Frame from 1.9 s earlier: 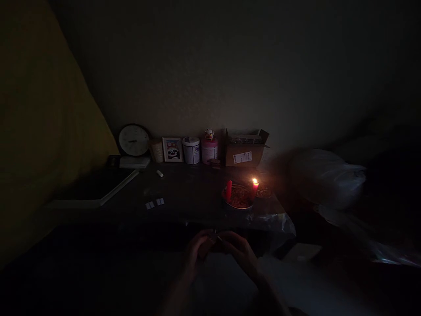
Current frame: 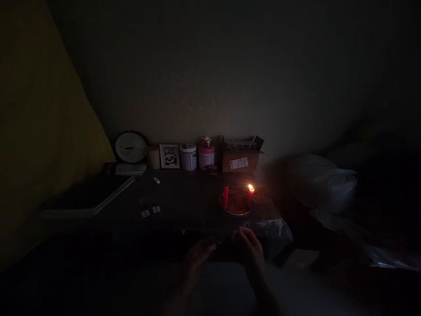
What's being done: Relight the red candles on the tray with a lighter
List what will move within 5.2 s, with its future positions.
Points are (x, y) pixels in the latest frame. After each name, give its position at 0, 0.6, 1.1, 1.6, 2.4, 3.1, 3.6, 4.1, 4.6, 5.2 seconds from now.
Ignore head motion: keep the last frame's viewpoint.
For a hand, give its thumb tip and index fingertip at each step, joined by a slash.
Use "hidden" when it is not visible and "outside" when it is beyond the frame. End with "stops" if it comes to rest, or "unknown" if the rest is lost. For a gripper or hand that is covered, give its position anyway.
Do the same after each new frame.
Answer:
small matchbox: (214, 244) (216, 244) (215, 242) (214, 244) (215, 238) (218, 243) (218, 242) (200, 242) (199, 242) (196, 245)
wooden matchstick: (234, 233) (230, 236) (230, 235) hidden hidden hidden (232, 235) (248, 218) (246, 211) (243, 205)
left hand: (210, 245)/(213, 238) (210, 246)/(213, 241) (213, 242)/(215, 239) (211, 237)/(211, 237) (209, 238)/(210, 231) (207, 241)/(208, 238) (216, 239)/(216, 236) (199, 242)/(196, 239) (196, 243)/(196, 239) (193, 246)/(194, 240)
right hand: (238, 232)/(238, 231) (235, 233)/(235, 236) (232, 235)/(232, 239) (232, 244)/(222, 245) (241, 235)/(239, 230) (239, 247)/(229, 245) (237, 243)/(231, 239) (256, 222)/(252, 221) (254, 217)/(250, 217) (247, 210)/(244, 210)

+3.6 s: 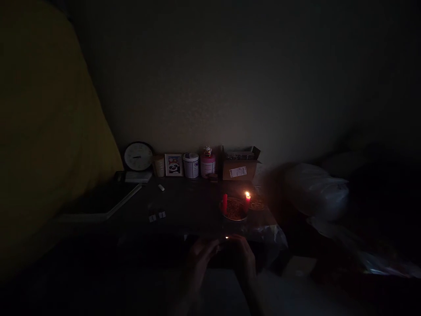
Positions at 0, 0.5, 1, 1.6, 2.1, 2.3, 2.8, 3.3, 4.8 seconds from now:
small matchbox: (216, 243) (201, 245) (201, 245) (197, 247) (198, 247) (198, 247) (197, 248) hidden hidden
wooden matchstick: (229, 238) (243, 223) (242, 216) (239, 211) (235, 206) (233, 203) (230, 197) stops
left hand: (215, 240)/(215, 238) (201, 244)/(198, 242) (198, 245)/(198, 242) (195, 248)/(196, 243) (193, 247)/(195, 244) (194, 249)/(195, 244) (191, 248)/(194, 245) (188, 251)/(193, 246) (191, 255)/(192, 247)
right hand: (234, 244)/(228, 242) (249, 226)/(247, 226) (248, 222)/(245, 221) (242, 215)/(241, 215) (239, 211)/(239, 209) (238, 208)/(237, 207) (234, 202)/(233, 202) (231, 198)/(231, 200) (229, 198)/(230, 200)

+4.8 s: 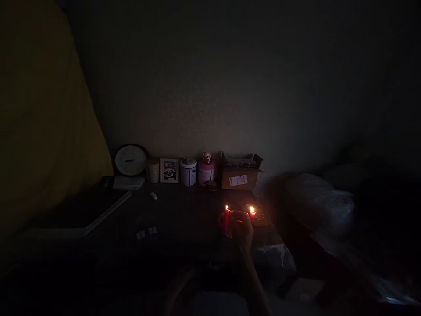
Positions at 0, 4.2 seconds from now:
left hand: (185, 288)/(186, 275) (207, 291)/(207, 281)
right hand: (232, 214)/(232, 216) (208, 300)/(208, 292)

